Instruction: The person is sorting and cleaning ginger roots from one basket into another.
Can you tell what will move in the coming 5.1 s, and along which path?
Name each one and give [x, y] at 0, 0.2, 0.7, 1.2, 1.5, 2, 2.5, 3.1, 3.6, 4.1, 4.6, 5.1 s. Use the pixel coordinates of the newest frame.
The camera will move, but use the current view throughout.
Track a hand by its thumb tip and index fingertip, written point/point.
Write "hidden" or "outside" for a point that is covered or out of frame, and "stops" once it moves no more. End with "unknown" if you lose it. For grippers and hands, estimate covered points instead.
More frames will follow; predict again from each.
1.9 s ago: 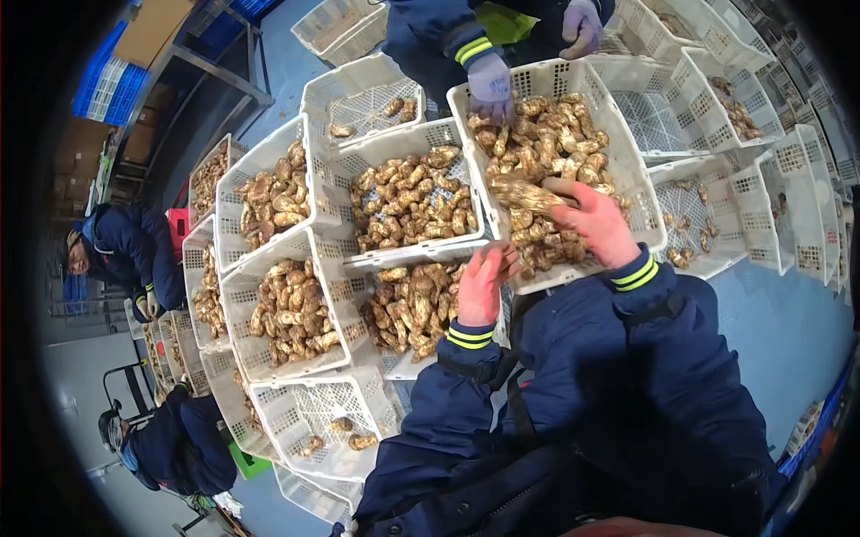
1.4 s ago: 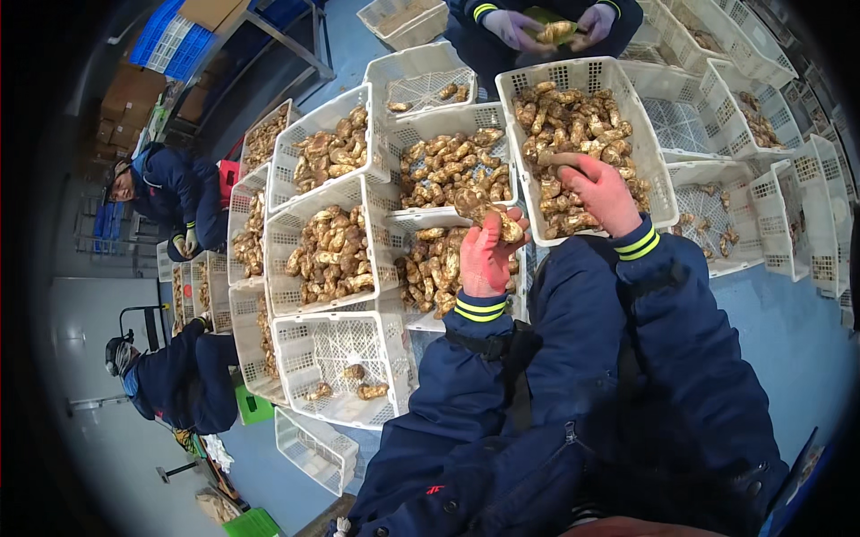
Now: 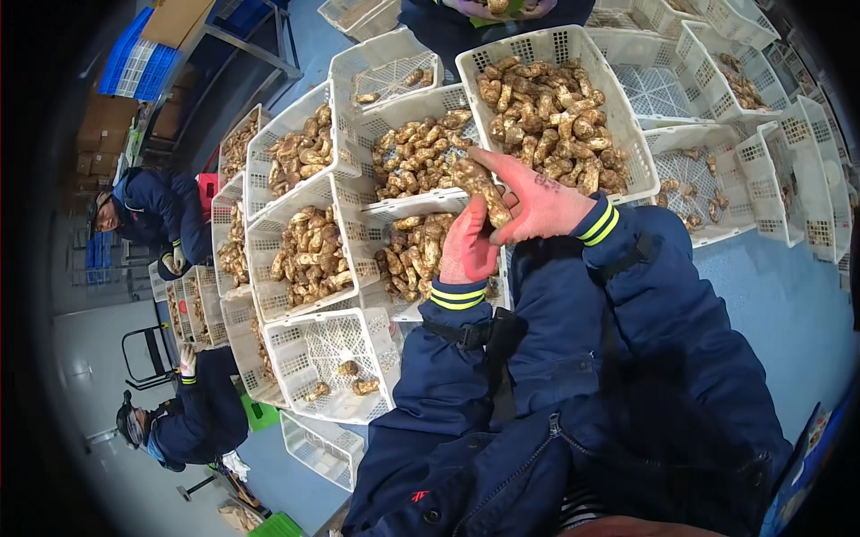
long brown ginger-like mushroom: [481, 187] [475, 193] [469, 207] [481, 275] [481, 275] hidden hidden hidden hidden hidden hidden hidden
dark-capped ginger-like mushroom: hidden hidden hidden [570, 132] [559, 135] [486, 190] [470, 189] [469, 190] [431, 151] hidden hidden hidden
pale-stemmed ginger-like mushroom: hidden hidden hidden hidden hidden hidden hidden hidden [586, 163] [498, 162] [475, 176] [512, 173]
left hand: [487, 208]/[495, 189] [483, 206]/[489, 197] [469, 215]/[481, 205] [431, 232]/[451, 224] [457, 219]/[468, 207] [483, 197]/[501, 199] [488, 206]/[464, 189] [488, 207]/[477, 210] [433, 189]/[447, 184] [498, 179]/[505, 171] [488, 192]/[499, 186] [525, 205]/[522, 191]
right hand: [504, 240]/[477, 153] [495, 234]/[469, 160] [503, 228]/[480, 172] [570, 158]/[563, 133] [561, 137]/[559, 125] [524, 146]/[511, 140] [546, 137]/[539, 138] [550, 126]/[546, 122] [581, 192]/[584, 183] [528, 173]/[511, 152] [533, 156]/[519, 139] [508, 175]/[511, 156]

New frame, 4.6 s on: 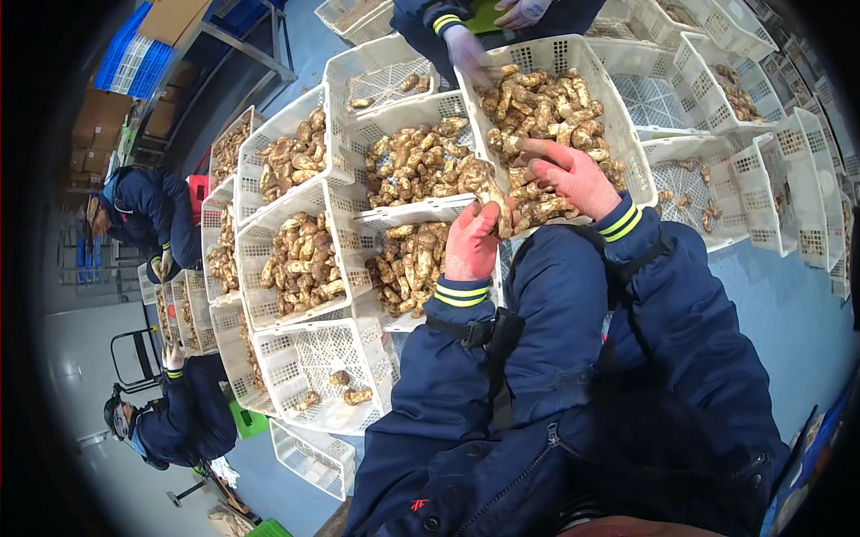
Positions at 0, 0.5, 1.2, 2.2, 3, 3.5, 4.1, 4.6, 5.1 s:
pale-stemmed ginger-like mushroom: [486, 192] [515, 194] [463, 226] [412, 87] stops
large thick ginger-like mushroom: hidden hidden hidden [560, 210] [473, 173] [458, 195] [441, 253] hidden hidden
left hand: [488, 204]/[498, 197] [526, 217]/[522, 203] [446, 226]/[478, 231] [397, 112]/[405, 109] [466, 185]/[487, 172] [472, 227]/[456, 196] [445, 272]/[443, 260] [372, 268]/[376, 267] unknown
right hand: [536, 168]/[520, 150] [510, 187]/[513, 167] [538, 209]/[541, 197] [570, 222]/[568, 203] [514, 188]/[501, 193] [494, 177]/[484, 151] [557, 131]/[539, 126] [798, 205]/[773, 46] unknown

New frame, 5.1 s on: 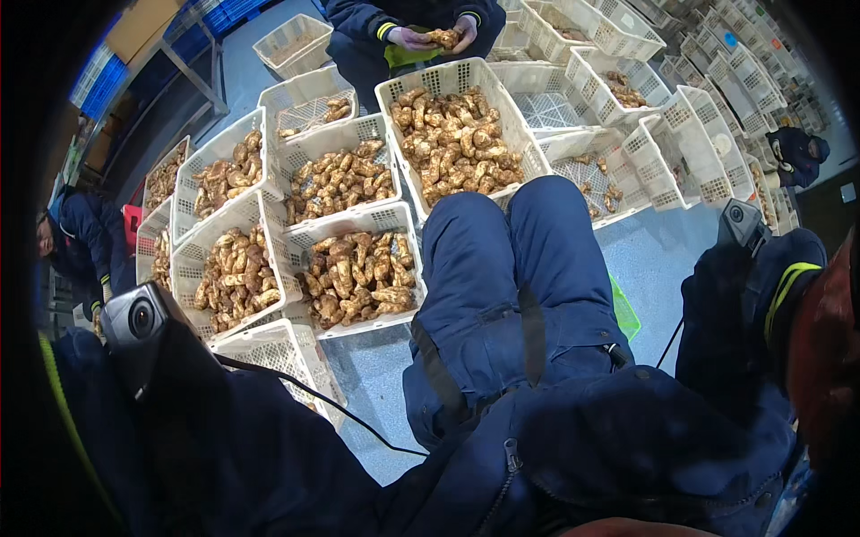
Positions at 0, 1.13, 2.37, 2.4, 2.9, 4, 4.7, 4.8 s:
tan ginger-like mushroom: hidden hidden hidden hidden [471, 138] [343, 277] hidden hidden
left hand: outside [717, 76]/[681, 8] [380, 171]/[394, 169] [384, 170]/[398, 169] [415, 163]/[426, 166] [328, 282]/[338, 277] [381, 194]/[392, 194] [394, 186]/[404, 186]

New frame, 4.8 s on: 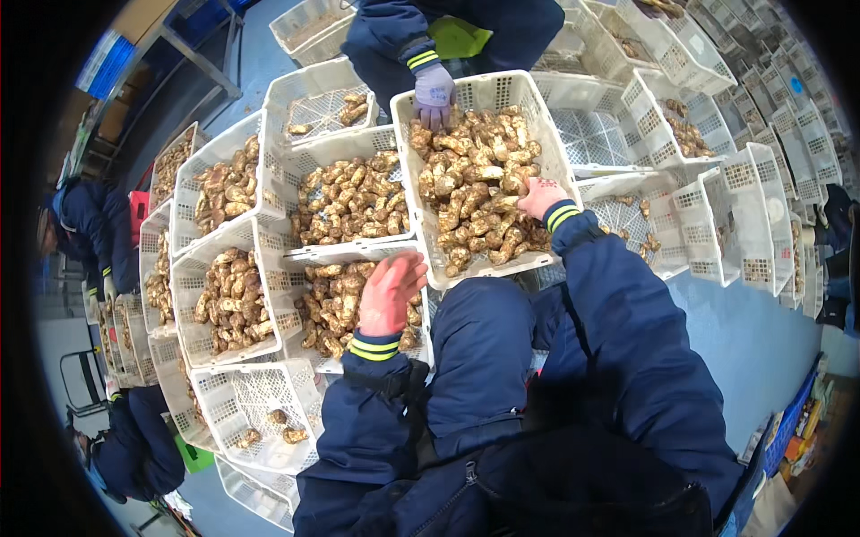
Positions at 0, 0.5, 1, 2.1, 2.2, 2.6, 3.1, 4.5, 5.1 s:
white-stemmed ginger-like mushroom: [517, 184] [408, 227] [400, 241] [396, 249] [397, 250] [378, 263] hidden hidden hidden
mottled ginger-like mushroom: hidden hidden hidden hidden hidden hidden [483, 227] [383, 228] [367, 231]
left hand: [397, 260]/[411, 253] [416, 249]/[428, 224] [401, 255]/[411, 234] [413, 256]/[388, 230] [416, 258]/[393, 235] [381, 262]/[387, 262] [319, 173]/[328, 168] [395, 239]/[392, 217] [353, 234]/[381, 217]
right hand: [518, 202]/[528, 195] [467, 268]/[451, 252] [492, 214]/[488, 204] [481, 230]/[474, 205] [488, 221]/[486, 202] [501, 222]/[508, 211] [491, 231]/[494, 213] [491, 230]/[494, 217] [437, 240]/[437, 228]

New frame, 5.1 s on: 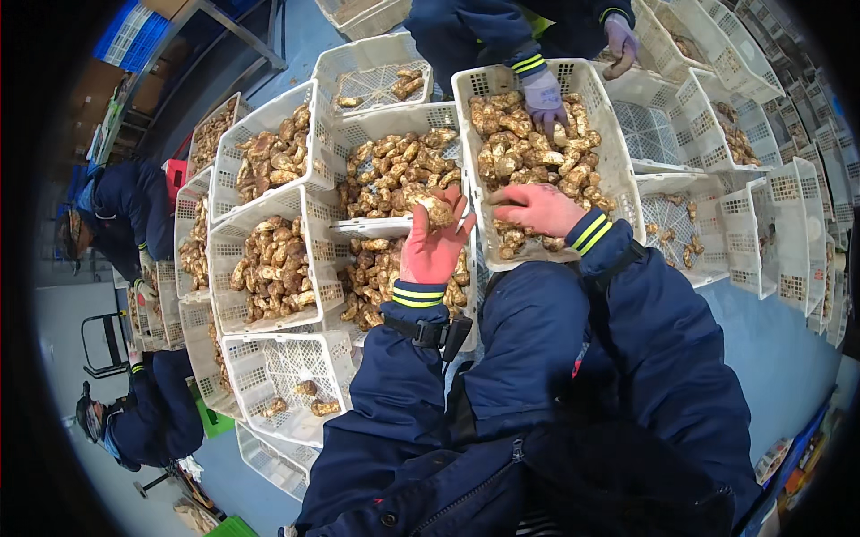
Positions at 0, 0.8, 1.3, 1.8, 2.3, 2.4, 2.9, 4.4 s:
mottled ginger-like mushroom: [430, 205] [426, 212] [429, 212] [419, 231] [431, 228] [430, 225] [432, 202] hidden
slender ginger-like mushroom: hidden hidden hidden [548, 159] [548, 159] [548, 159] [548, 163] [455, 223]
left hand: [415, 208]/[444, 192] [410, 209]/[433, 198] [419, 217]/[431, 201] [411, 234]/[429, 218] [429, 228]/[442, 225] [429, 220]/[438, 221] [429, 190]/[437, 190] [454, 228]/[465, 212]
right hand: [500, 220]/[498, 209] [464, 223]/[464, 197] [476, 217]/[472, 205] [561, 175]/[566, 164] [569, 168]/[575, 153] [564, 169]/[566, 151] [556, 169]/[558, 158] [569, 168]/[565, 159]

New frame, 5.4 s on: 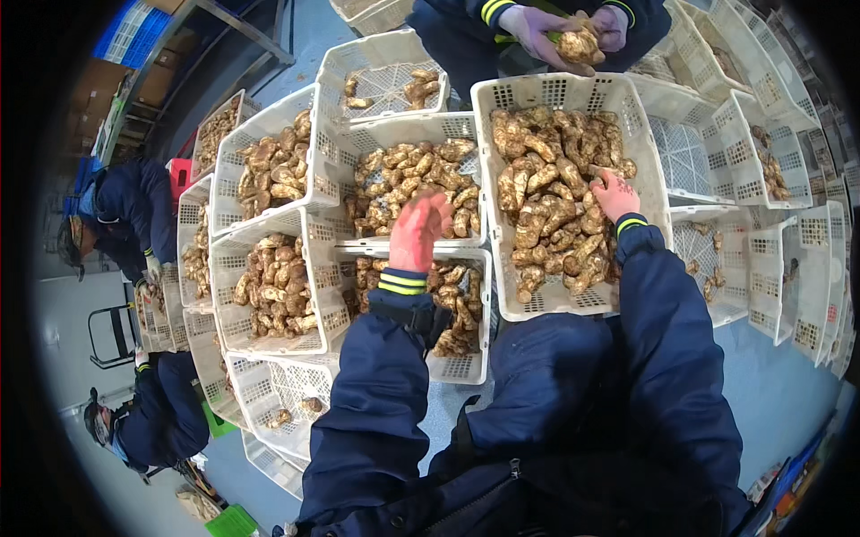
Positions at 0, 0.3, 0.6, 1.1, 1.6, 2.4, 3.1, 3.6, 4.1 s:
stout tan ginger-like mushroom: [591, 192] [558, 176] [515, 249] [491, 262] [509, 264] [494, 263] [473, 278] [458, 270] [449, 247]
left hand: [421, 200]/[429, 189] [476, 240]/[485, 229] [516, 263]/[523, 249] [482, 265]/[506, 252] [498, 266]/[512, 273] [446, 264]/[486, 236] [420, 259]/[458, 240] [446, 271]/[447, 250] [431, 239]/[442, 234]
right hand: [593, 184]/[601, 173] [581, 165]/[575, 149] [539, 258]/[510, 225] [524, 290]/[518, 218] [514, 303]/[502, 230] [524, 270]/[517, 232] [519, 278]/[513, 261] [545, 244]/[542, 232] [569, 249]/[575, 236]

